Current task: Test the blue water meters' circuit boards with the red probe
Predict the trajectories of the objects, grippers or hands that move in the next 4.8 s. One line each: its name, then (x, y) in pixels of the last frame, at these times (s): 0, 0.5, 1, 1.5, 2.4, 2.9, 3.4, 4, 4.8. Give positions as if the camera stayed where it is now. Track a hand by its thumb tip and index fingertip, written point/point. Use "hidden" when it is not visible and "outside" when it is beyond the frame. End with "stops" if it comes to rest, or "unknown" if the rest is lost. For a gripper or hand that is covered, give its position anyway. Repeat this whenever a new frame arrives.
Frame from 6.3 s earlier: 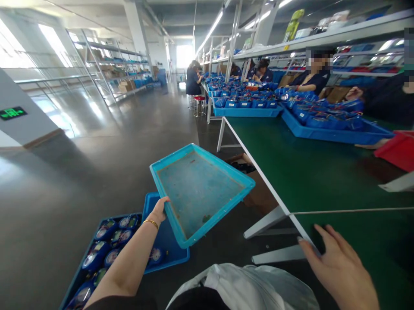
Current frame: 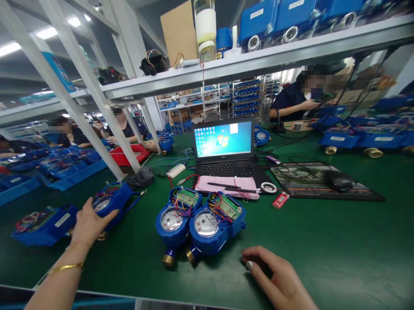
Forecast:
blue water meter with dial: (110, 205) (100, 212) (102, 203) (103, 203) (94, 210) stops
blue-handled cutting pliers: (135, 201) (135, 201) (135, 201) (135, 201) (128, 191) (264, 305) (227, 275) (206, 265) (213, 262)
left hand: (117, 208)/(90, 199) (108, 214)/(79, 207) (105, 210)/(86, 200) (110, 209)/(93, 198) (124, 209)/(127, 204) outside (169, 207)/(172, 211) (164, 209)/(166, 211) (166, 204)/(167, 205)

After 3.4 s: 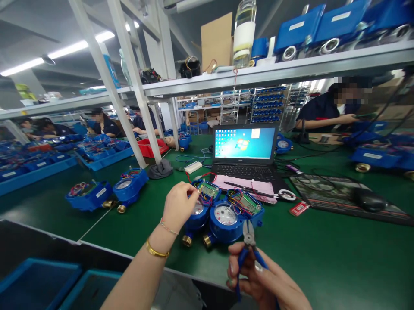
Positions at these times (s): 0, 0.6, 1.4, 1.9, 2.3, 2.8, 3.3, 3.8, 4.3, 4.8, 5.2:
blue-handled cutting pliers: (250, 250) (231, 239) (239, 237) (231, 237) (225, 237) (215, 228) (214, 224) (214, 221) (222, 217) (209, 202) (207, 213)
left hand: (194, 192)/(196, 196) (191, 192)/(191, 195) (194, 189)/(192, 191) (196, 201)/(194, 203) (195, 205)/(194, 206) (190, 207)/(194, 210) (188, 209)/(192, 212) (192, 203)/(192, 204) (197, 204)/(199, 205) (199, 203)/(199, 206) (197, 203)/(194, 200)
right hand: (260, 267)/(235, 251) (233, 240)/(217, 239) (243, 239)/(224, 237) (234, 241)/(218, 240) (226, 237)/(213, 241) (209, 226)/(213, 244) (205, 220)/(209, 234) (205, 223)/(214, 238) (217, 223)/(217, 230) (210, 213)/(203, 210) (208, 223)/(196, 212)

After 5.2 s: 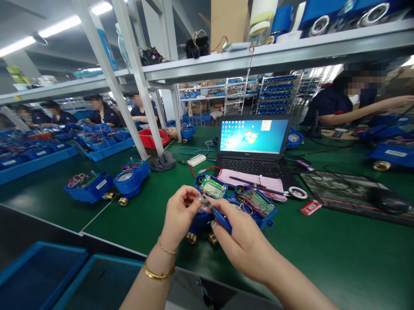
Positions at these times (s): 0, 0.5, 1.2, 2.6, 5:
blue-handled cutting pliers: (216, 214) (235, 257) (229, 238) (217, 209) hidden
left hand: (204, 200)/(199, 197) (197, 189)/(195, 194) (203, 199)/(203, 198) (197, 200)/(198, 205) (129, 179)/(119, 176)
right hand: (217, 224)/(203, 211) (232, 273)/(221, 271) (224, 250)/(218, 252) (217, 216)/(222, 226) unknown

